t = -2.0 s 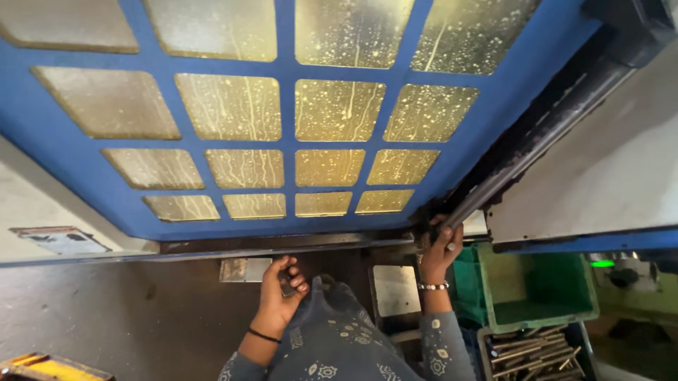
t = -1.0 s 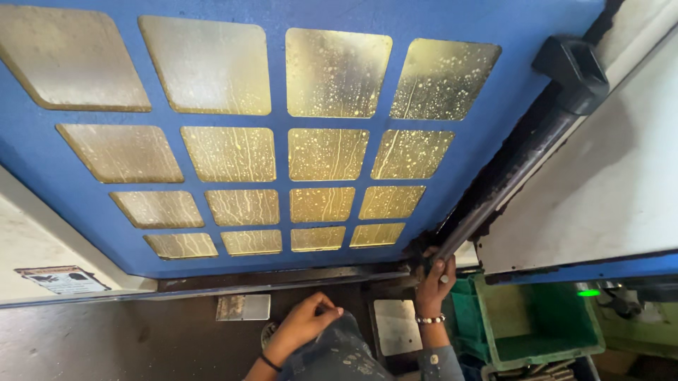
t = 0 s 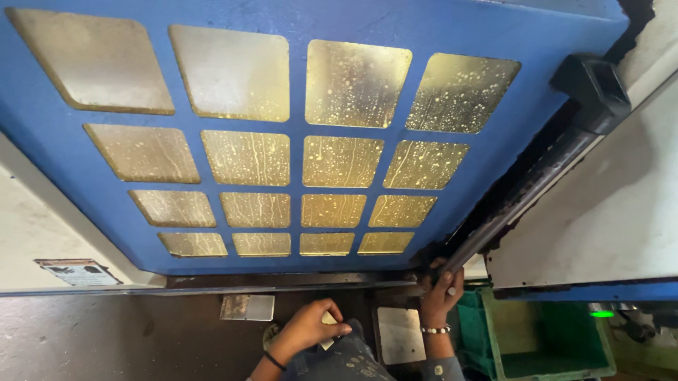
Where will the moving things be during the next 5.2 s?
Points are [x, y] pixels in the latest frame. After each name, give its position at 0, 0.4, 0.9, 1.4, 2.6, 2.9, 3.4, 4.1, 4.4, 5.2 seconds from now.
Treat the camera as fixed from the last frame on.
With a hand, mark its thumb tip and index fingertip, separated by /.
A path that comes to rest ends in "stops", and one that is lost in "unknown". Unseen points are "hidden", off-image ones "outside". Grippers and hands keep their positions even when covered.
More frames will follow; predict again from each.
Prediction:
small flat metal plate: [329, 329] [310, 331] [298, 322] [299, 319] [291, 313] stops
steel rod: [450, 291] [438, 302] [433, 302] [426, 293] [413, 282] stops
left hand: [348, 330]/[337, 321] [324, 333]/[316, 320] [313, 321]/[305, 312] [308, 305]/[304, 308] [299, 290]/[301, 295] [299, 290]/[301, 296] [298, 289]/[301, 295] [300, 288]/[300, 297] [300, 288]/[298, 299] [303, 288]/[301, 303]
right hand: [450, 271]/[441, 262] [438, 282]/[432, 274] [434, 282]/[427, 272] [426, 273]/[420, 265] [413, 263]/[409, 256] stops

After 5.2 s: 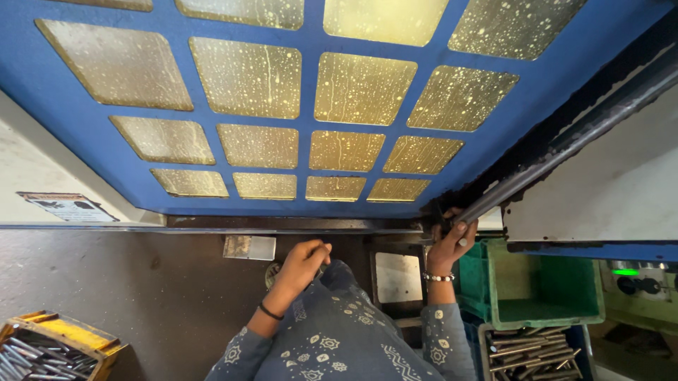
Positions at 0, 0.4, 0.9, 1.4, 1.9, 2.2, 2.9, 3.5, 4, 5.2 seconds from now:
small flat metal plate: [319, 272] [319, 272] [319, 272] [319, 275] [317, 279] [318, 282] [312, 286] [312, 285] [315, 286] [324, 254]
steel rod: [461, 241] [461, 241] [461, 241] [462, 244] [459, 250] [465, 253] [466, 257] [465, 257] [469, 257] [476, 248]
left hand: [328, 247]/[326, 262] [329, 246]/[326, 263] [329, 245]/[326, 261] [329, 249]/[327, 265] [327, 254]/[324, 268] [328, 255]/[326, 270] [324, 259]/[321, 274] [322, 258]/[321, 272] [325, 259]/[323, 274] [327, 236]/[325, 241]
right hand: [465, 222]/[456, 211] [465, 221]/[456, 210] [464, 222]/[456, 211] [465, 225]/[457, 213] [463, 230]/[454, 218] [468, 231]/[460, 221] [472, 236]/[460, 224] [470, 235]/[461, 223] [474, 238]/[463, 224] [481, 226]/[470, 213]

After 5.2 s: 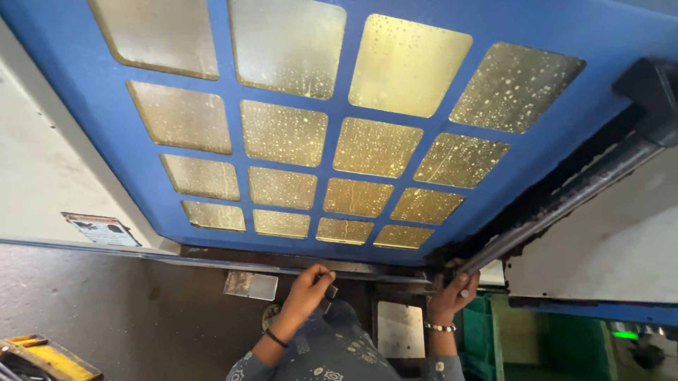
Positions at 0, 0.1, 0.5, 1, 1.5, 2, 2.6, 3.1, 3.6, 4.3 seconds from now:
small flat metal plate: [328, 291] [329, 289] [331, 280] [331, 265] [328, 268] [335, 290] [307, 303] [295, 307] [330, 316] [394, 323]
steel rod: [463, 293] [463, 292] [468, 287] [470, 281] [467, 281] [457, 279] [441, 289] [443, 296] [467, 301] [511, 312]
left hand: [332, 274]/[330, 279] [333, 273]/[330, 278] [338, 257]/[339, 266] [338, 241]/[341, 243] [335, 244]/[339, 244] [342, 277]/[345, 276] [320, 301]/[312, 291] [310, 283]/[304, 301] [344, 294]/[337, 308] [401, 318]/[394, 315]
right hand: [466, 274]/[458, 262] [467, 273]/[458, 261] [472, 267]/[463, 257] [473, 262]/[466, 253] [470, 261]/[463, 253] [459, 261]/[453, 252] [444, 268]/[439, 260] [446, 275]/[441, 267] [470, 282]/[462, 272] [505, 292]/[499, 283]

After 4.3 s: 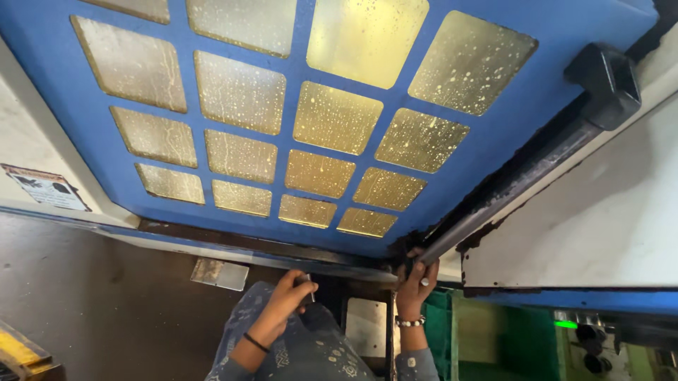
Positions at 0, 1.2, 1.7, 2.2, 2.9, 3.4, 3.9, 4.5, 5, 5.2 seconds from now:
small flat metal plate: [308, 289] [158, 324] [192, 302] [219, 304] [229, 256] [254, 244] [248, 256] [249, 260] [250, 263] [266, 245]
steel rod: [424, 282] [351, 295] [363, 286] [378, 284] [383, 276] [382, 272] [378, 270] [380, 266] [379, 260] [369, 289]
left hand: [315, 284]/[311, 282] [161, 307]/[168, 304] [198, 284]/[205, 283] [237, 290]/[231, 293] [242, 237]/[238, 221] [267, 238]/[261, 210] [265, 254]/[256, 219] [197, 316]/[195, 313] [254, 247]/[259, 239] [277, 249]/[276, 239]
right hand: [420, 260]/[417, 252] [347, 272]/[344, 265] [359, 264]/[358, 257] [366, 252]/[371, 253] [378, 251]/[382, 248] [380, 247]/[384, 244] [376, 246]/[380, 242] [377, 242]/[382, 238] [376, 236]/[383, 229] [370, 261]/[383, 249]

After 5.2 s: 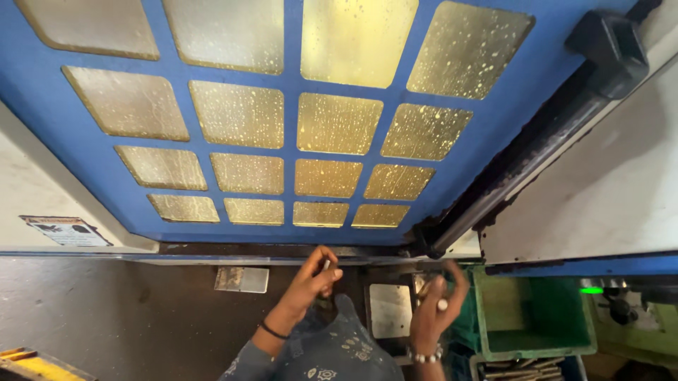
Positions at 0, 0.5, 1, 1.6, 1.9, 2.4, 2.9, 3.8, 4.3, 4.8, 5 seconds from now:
small flat metal plate: [326, 272] [355, 319] [367, 303] [319, 304] [300, 298] [279, 291] [272, 301] [281, 310] [291, 291] [296, 276] hidden
steel rod: [441, 304] [424, 309] [432, 313] [367, 317] [336, 314] [336, 303] [336, 287] [420, 239] [419, 229] [418, 219] [420, 219]
left hand: [339, 274]/[334, 264] [370, 309]/[379, 305] [377, 289]/[383, 286] [329, 300]/[334, 304] [312, 293]/[313, 295] [290, 284]/[298, 279] [283, 292]/[292, 287] [292, 301]/[299, 296] [301, 281]/[308, 278] [307, 267]/[313, 264] [309, 267]/[315, 263]
right hand: [437, 277]/[446, 262] [443, 295]/[410, 285] [423, 302]/[408, 300] [342, 301]/[343, 290] [310, 299]/[311, 282] [310, 285]/[307, 272] [325, 294]/[328, 282] [416, 239]/[455, 218] [417, 229]/[452, 204] [415, 220]/[446, 193] [416, 220]/[445, 194]

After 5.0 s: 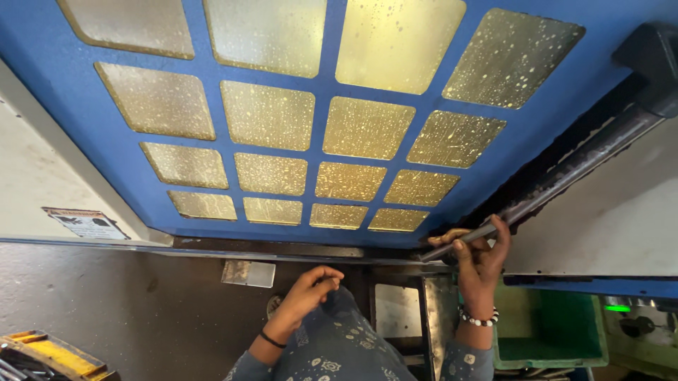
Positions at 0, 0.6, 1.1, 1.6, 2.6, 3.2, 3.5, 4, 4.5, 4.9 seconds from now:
steel rod: [460, 241] [461, 251] [460, 253] [460, 256] [472, 245] [473, 243] [472, 244] [453, 306] [473, 336] [512, 327]
blue sliding machine door with windows: [315, 156] [315, 156] [315, 156] [315, 156] [315, 156] [315, 156] [315, 156] [315, 156] [289, 157] [292, 156]
left hand: [335, 282]/[341, 278] [336, 290]/[343, 294] [338, 296]/[344, 299] [333, 291]/[343, 304] [339, 281]/[349, 283] [348, 273]/[357, 276] [356, 278]/[362, 279] [440, 266]/[445, 240] [469, 282]/[478, 255] [495, 273]/[494, 250]
right hand: [455, 242]/[489, 216] [460, 249]/[495, 223] [457, 251]/[490, 225] [457, 254]/[492, 227] [470, 243]/[503, 216] [471, 240]/[502, 212] [471, 241]/[502, 214] [458, 290]/[473, 264] [479, 317]/[488, 299] [512, 310]/[514, 294]

